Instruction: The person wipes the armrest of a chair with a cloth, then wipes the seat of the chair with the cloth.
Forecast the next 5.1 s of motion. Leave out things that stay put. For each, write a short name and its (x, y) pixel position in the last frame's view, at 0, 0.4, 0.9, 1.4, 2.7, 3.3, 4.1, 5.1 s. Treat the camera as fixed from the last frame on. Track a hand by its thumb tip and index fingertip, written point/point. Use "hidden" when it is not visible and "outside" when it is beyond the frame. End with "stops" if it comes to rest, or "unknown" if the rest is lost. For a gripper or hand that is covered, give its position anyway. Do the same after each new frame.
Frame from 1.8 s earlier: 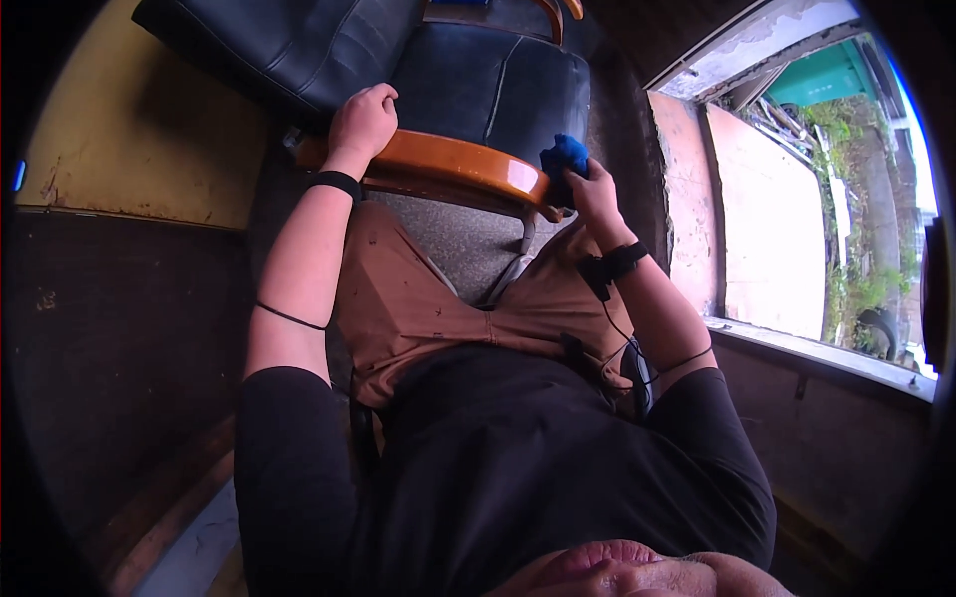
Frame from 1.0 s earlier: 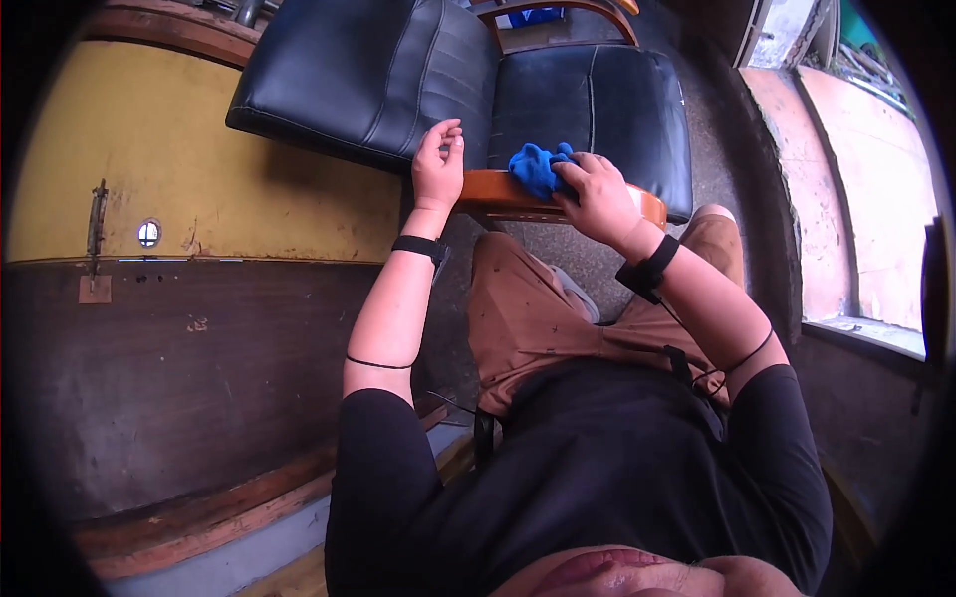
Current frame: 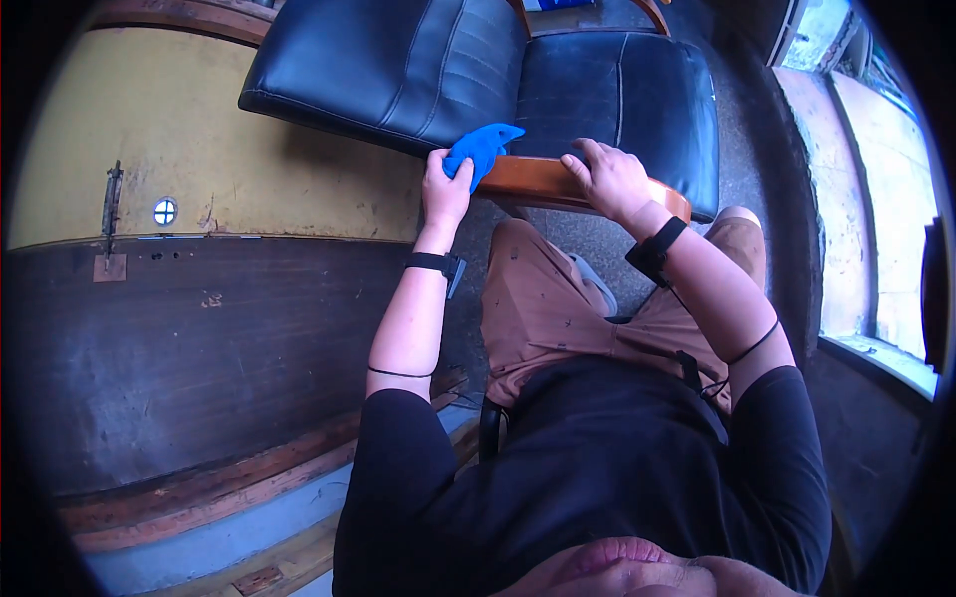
blue cloth: (478, 149) (574, 154) (494, 153) (565, 153) (407, 2) (429, 50) (522, 91) (555, 131)
left hand: (468, 160)/(452, 154) (573, 160)/(558, 148) (492, 147)/(479, 137) (499, 120)/(498, 116) (520, 139)/(514, 151) (513, 142)/(511, 152) stops
right hand: (566, 157)/(580, 146) (583, 147)/(589, 132) (569, 160)/(580, 128) (573, 164)/(589, 143) outside (430, 72)/(435, 55) (524, 94)/(525, 85) (548, 177)/(540, 167)

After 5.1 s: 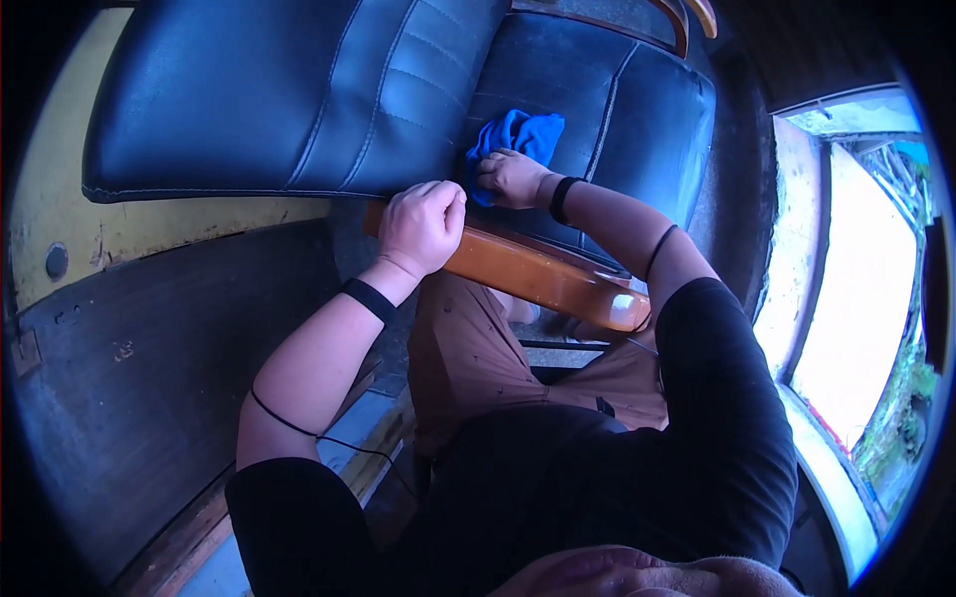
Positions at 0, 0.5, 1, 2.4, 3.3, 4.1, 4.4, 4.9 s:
blue cloth: (511, 142) (509, 141) (515, 143) (564, 174) (601, 192) (629, 233) (601, 190) (613, 187)
right hand: (492, 197)/(484, 182) (467, 201)/(462, 183) (476, 198)/(470, 186) (527, 185)/(517, 166) (583, 183)/(580, 162) (604, 214)/(594, 192) (600, 189)/(603, 156) (602, 190)/(617, 156)

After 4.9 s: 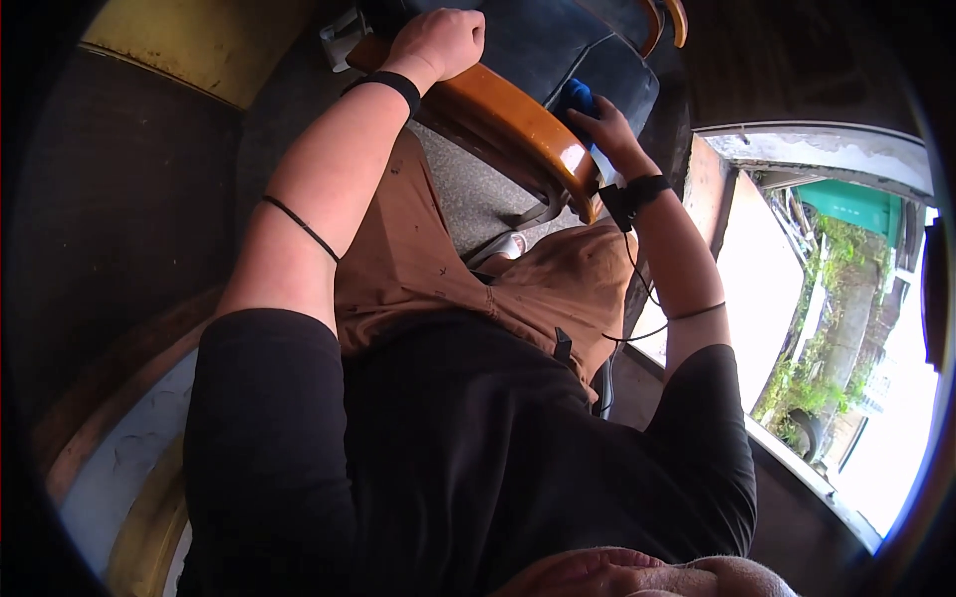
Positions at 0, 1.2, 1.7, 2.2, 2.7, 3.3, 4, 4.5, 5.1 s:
blue cloth: (580, 107) (598, 138) (550, 148) (500, 91) (576, 63) (539, 36) (485, 34) (480, 52) (482, 62)
left hand: (472, 28)/(470, 30) (504, 85)/(519, 65) (510, 141)/(537, 155) (482, 91)/(498, 85) (560, 61)/(556, 39) outside (474, 23)/outside (459, 41)/outside (466, 40)/(464, 27)
right hand: (569, 107)/(582, 93) (538, 188)/(562, 141) (540, 190)/(561, 143) (545, 190)/(564, 142) (543, 188)/(564, 143) (542, 181)/(567, 138) stops

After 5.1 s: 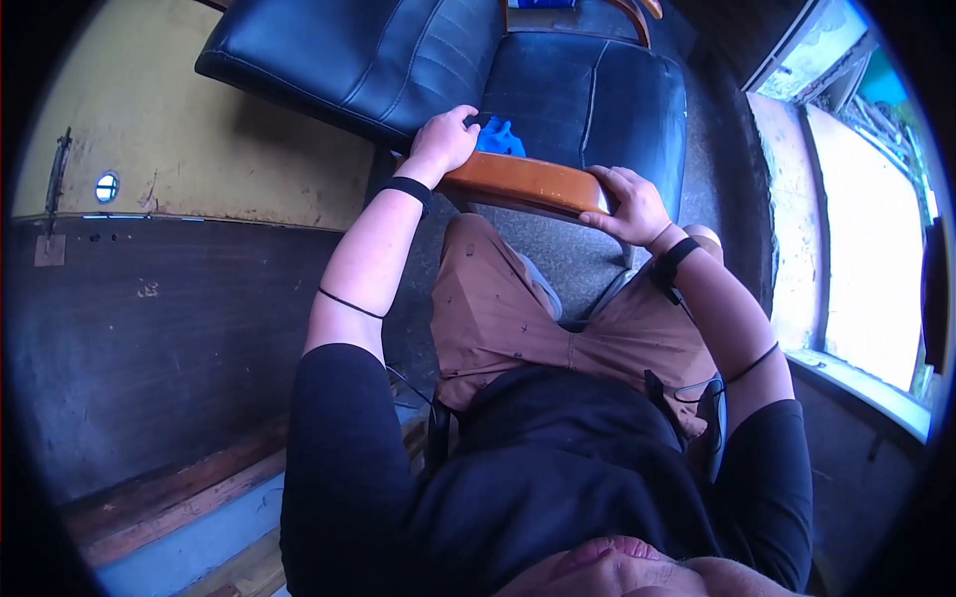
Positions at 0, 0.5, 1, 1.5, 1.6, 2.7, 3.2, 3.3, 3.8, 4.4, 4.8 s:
left hand: (478, 123)/(474, 111) (474, 115)/(472, 105) (475, 116)/(474, 105) (471, 117)/(470, 104) (471, 118)/(470, 105) (477, 114)/(474, 98) (590, 228)/(596, 203) (588, 233)/(595, 212) (586, 241)/(589, 226) (573, 241)/(588, 229) (575, 235)/(577, 224)
right hand: (583, 219)/(592, 167) (892, 453)/(798, 511) (874, 329)/(780, 428) (844, 255)/(759, 361) (843, 246)/(758, 351) (690, 138)/(652, 195) (694, 172)/(655, 238) (693, 176)/(653, 242) (694, 192)/(644, 257) (692, 249)/(632, 281) (708, 205)/(644, 262)

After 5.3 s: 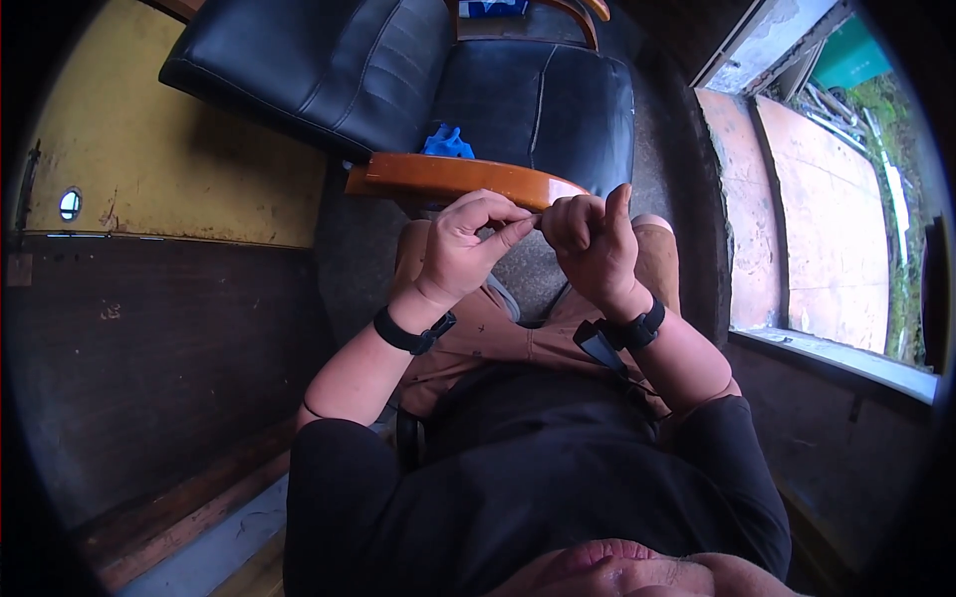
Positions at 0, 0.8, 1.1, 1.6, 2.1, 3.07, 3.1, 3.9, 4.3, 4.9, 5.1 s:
left hand: (524, 227)/(524, 216) (503, 210)/(501, 193) (557, 235)/(549, 202) (543, 234)/(539, 223) (482, 190)/(463, 216) (424, 115)/(411, 126) stops
right hand: (633, 180)/(587, 245) (623, 153)/(591, 197) (619, 153)/(583, 204) (618, 157)/(578, 211) (854, 392)/(793, 446) (827, 374)/(787, 411) (826, 365)/(785, 405) (823, 364)/(743, 413) (858, 445)/(738, 462) (822, 485)/(716, 486) (842, 444)/(715, 474)

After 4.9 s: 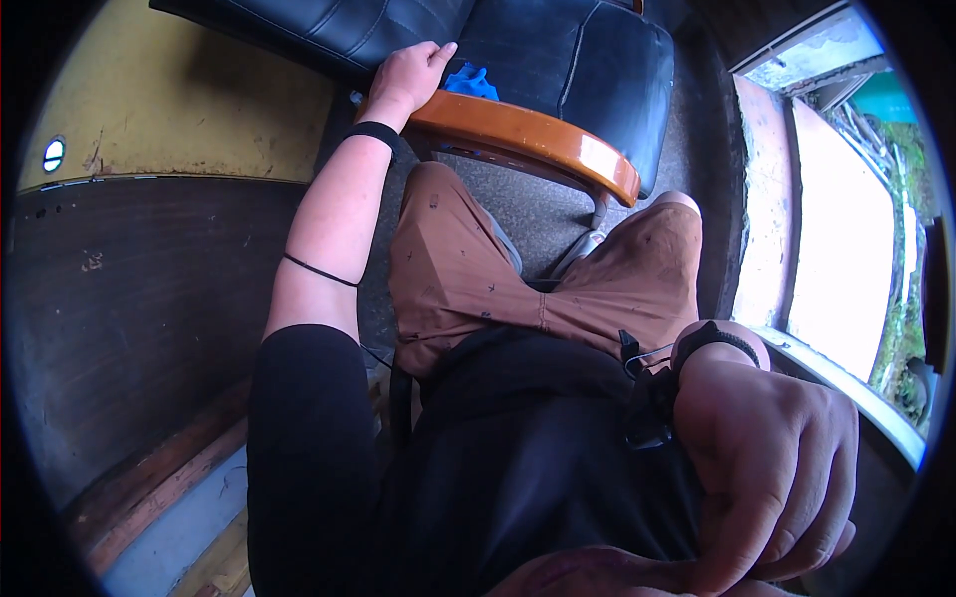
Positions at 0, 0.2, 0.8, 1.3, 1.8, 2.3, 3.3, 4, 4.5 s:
blue cloth: (471, 82) (471, 82) (471, 82) (471, 82) (471, 82) (471, 82) (561, 104) (600, 66) (593, 53)
right hand: (843, 553)/(751, 527) (868, 523)/(756, 520) (844, 245)/(733, 313) (732, 123)/(667, 176) (679, 97)/(637, 150) (538, 60)/(533, 58) (558, 106)/(548, 92) (592, 87)/(599, 73) (587, 84)/(587, 66)

